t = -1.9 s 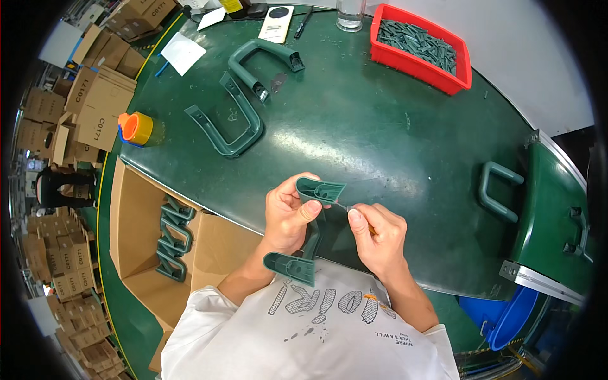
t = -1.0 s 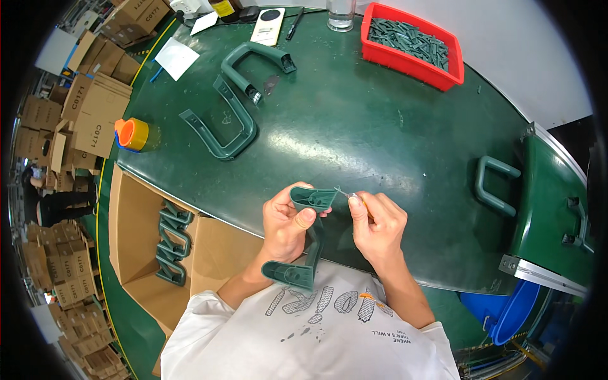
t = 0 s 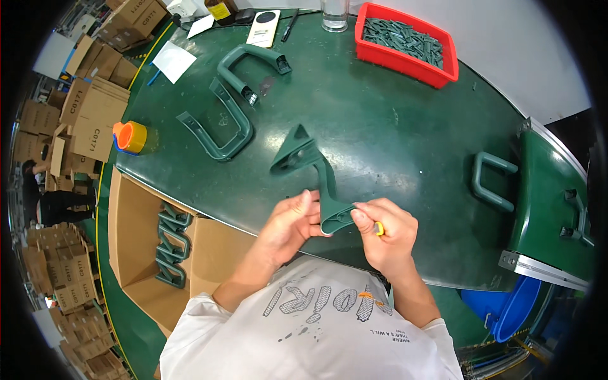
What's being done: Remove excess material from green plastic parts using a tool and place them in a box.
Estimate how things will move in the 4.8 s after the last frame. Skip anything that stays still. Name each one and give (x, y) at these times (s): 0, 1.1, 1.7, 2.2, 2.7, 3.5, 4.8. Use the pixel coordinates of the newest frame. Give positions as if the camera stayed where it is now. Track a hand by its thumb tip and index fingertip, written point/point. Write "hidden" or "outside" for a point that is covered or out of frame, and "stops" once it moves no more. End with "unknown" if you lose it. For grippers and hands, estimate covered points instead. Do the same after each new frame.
yellow utility knife: (378, 228) (356, 213) (360, 207) (364, 220) (368, 223) (377, 222) (395, 216)
green U-shaped plastic handle: (323, 176) (214, 203) (215, 214) (217, 226) (277, 170) (205, 181) (205, 223)
left hand: (312, 194)/(330, 195) (307, 209)/(293, 183) (305, 216)/(292, 193) (307, 221)/(296, 194) (291, 193)/(309, 188) (247, 190)/(242, 174) (203, 206)/(200, 202)
right hand: (353, 211)/(357, 207) (347, 211)/(353, 210) (351, 200)/(357, 200) (345, 207)/(343, 213) (362, 200)/(358, 209) (372, 195)/(370, 201) (391, 188)/(391, 195)

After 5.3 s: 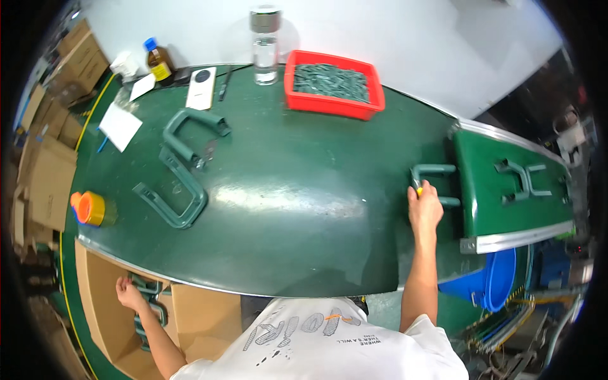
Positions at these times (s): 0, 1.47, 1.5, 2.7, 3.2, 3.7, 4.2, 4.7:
yellow utility knife: (419, 190) (332, 251) (331, 252) (326, 231) (316, 280) (335, 202) (324, 237) (314, 252)
green U-shaped plastic handle: (423, 182) (298, 258) (297, 258) (297, 229) (259, 235) (282, 282) (222, 224) (227, 223)
left hand: (127, 282)/(122, 276) (262, 239)/(267, 238) (262, 240)/(267, 239) (288, 257)/(283, 257) (235, 223)/(236, 226) (230, 232)/(267, 227) (286, 256)/(273, 234) (282, 262)/(269, 243)
right hand: (413, 189)/(425, 183) (310, 250)/(318, 222) (310, 250)/(317, 223) (305, 226)/(305, 232) (295, 270)/(300, 276) (309, 206)/(313, 198) (304, 241)/(302, 226) (306, 255)/(312, 247)

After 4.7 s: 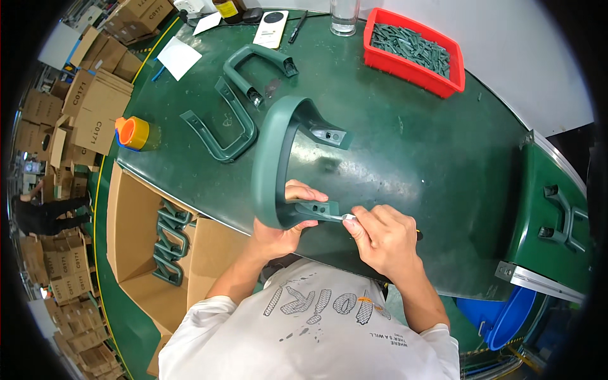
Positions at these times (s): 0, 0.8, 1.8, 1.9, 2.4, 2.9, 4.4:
yellow utility knife: (359, 220) (342, 227) (356, 208) (354, 220) (337, 246) (383, 190) (389, 189)
green U-shaped plastic handle: (274, 161) (232, 138) (246, 144) (242, 140) (241, 139) (249, 139) (254, 148)
left hand: (322, 220)/(315, 196) (291, 209)/(288, 177) (308, 235)/(305, 198) (300, 225)/(299, 189) (297, 218)/(295, 184) (294, 231)/(298, 195) (292, 247)/(296, 207)
right hand: (349, 221)/(358, 214) (341, 230)/(340, 225) (352, 209)/(346, 207) (355, 218)/(342, 223) (328, 249)/(330, 254) (379, 192)/(380, 185) (384, 193)/(384, 187)

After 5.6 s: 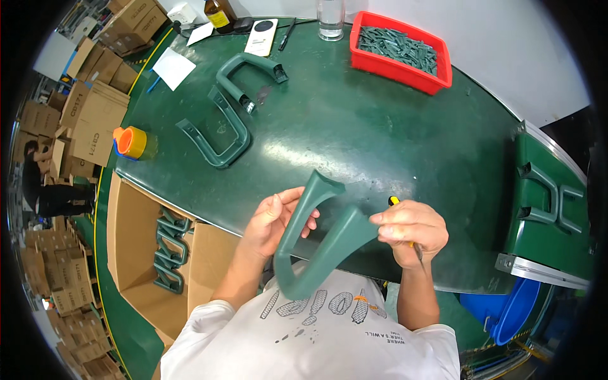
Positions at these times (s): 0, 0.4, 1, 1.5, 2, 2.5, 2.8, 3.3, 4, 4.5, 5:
yellow utility knife: (407, 228) (379, 220) (370, 225) (345, 258) (343, 264) (347, 263) (348, 264) (346, 258) (393, 196) stops
green U-shaped plastic handle: (304, 266) (291, 243) (276, 239) (275, 238) (274, 246) (267, 251) (263, 251) (260, 256) (172, 256) (201, 242) (205, 243)
left hand: (287, 197)/(313, 192) (298, 210)/(305, 185) (266, 205)/(299, 193) (268, 204)/(296, 195) (284, 219)/(299, 208) (281, 219)/(297, 208) (278, 221)/(295, 204) (277, 222)/(293, 207) (168, 238)/(165, 230) (208, 227)/(209, 219) (212, 228)/(214, 219)
right hand: (375, 233)/(379, 231) (362, 214)/(364, 200) (355, 219)/(349, 211) (331, 249)/(324, 240) (332, 256)/(319, 260) (338, 255)/(321, 255) (337, 255)/(322, 261) (337, 255)/(330, 261) (394, 175)/(385, 171) (394, 182)/(389, 176) (397, 178)/(391, 171)

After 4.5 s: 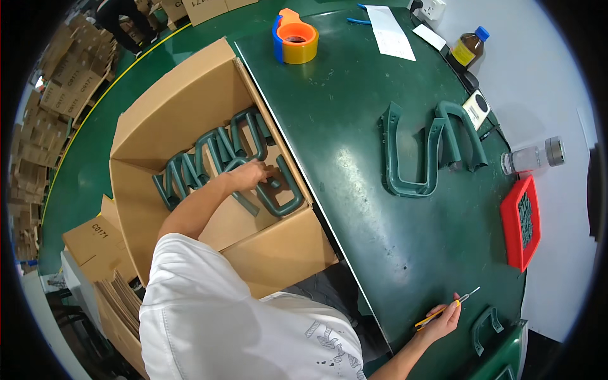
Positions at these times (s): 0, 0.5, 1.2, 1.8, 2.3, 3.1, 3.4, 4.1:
yellow utility knife: (443, 311) (445, 310) (441, 307) (455, 311) (474, 281) (485, 267) (489, 269) (517, 301)
green U-shaped plastic handle: (242, 188) (245, 193) hidden hidden (255, 191) (255, 191) (255, 191) hidden
green U-shaped plastic handle: (485, 327) (485, 327) (485, 327) (474, 299) (481, 252) (490, 244) (496, 246) (474, 279)
left hand: (262, 181)/(269, 176) (266, 187)/(276, 182) (261, 178)/(270, 174) (441, 236)/(438, 228) (483, 236)/(477, 238) (486, 244)/(479, 218) (483, 254)/(486, 232) (485, 240)/(485, 239)
right hand: (457, 302)/(454, 293) (460, 301)/(457, 291) (445, 295)/(450, 290) (455, 306)/(464, 303) (473, 272)/(479, 262) (487, 253)/(480, 253) (480, 260)/(475, 273) (522, 285)/(519, 281)

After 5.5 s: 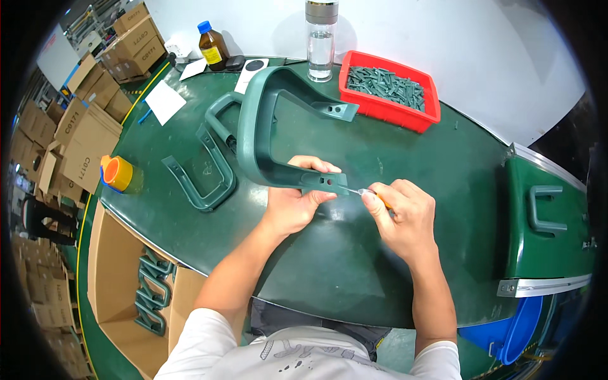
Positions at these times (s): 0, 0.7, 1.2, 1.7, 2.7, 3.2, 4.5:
yellow utility knife: (378, 199) (377, 197) (375, 192) (373, 189) (358, 203) (385, 181) (395, 199)
green U-shaped plastic handle: (261, 128) (269, 128) (272, 127) (242, 135) (245, 136) (257, 139) (255, 138)
left hand: (338, 194)/(324, 169) (340, 199)/(327, 172) (340, 201)/(328, 172) (334, 208)/(321, 171) (322, 211)/(317, 175) (339, 224)/(333, 190) (345, 219)/(335, 189)
right hand: (366, 196)/(375, 192) (363, 196)/(374, 191) (364, 192)/(374, 190) (367, 192)/(362, 196) (353, 208)/(355, 201) (381, 182)/(378, 180) (380, 176)/(373, 184)

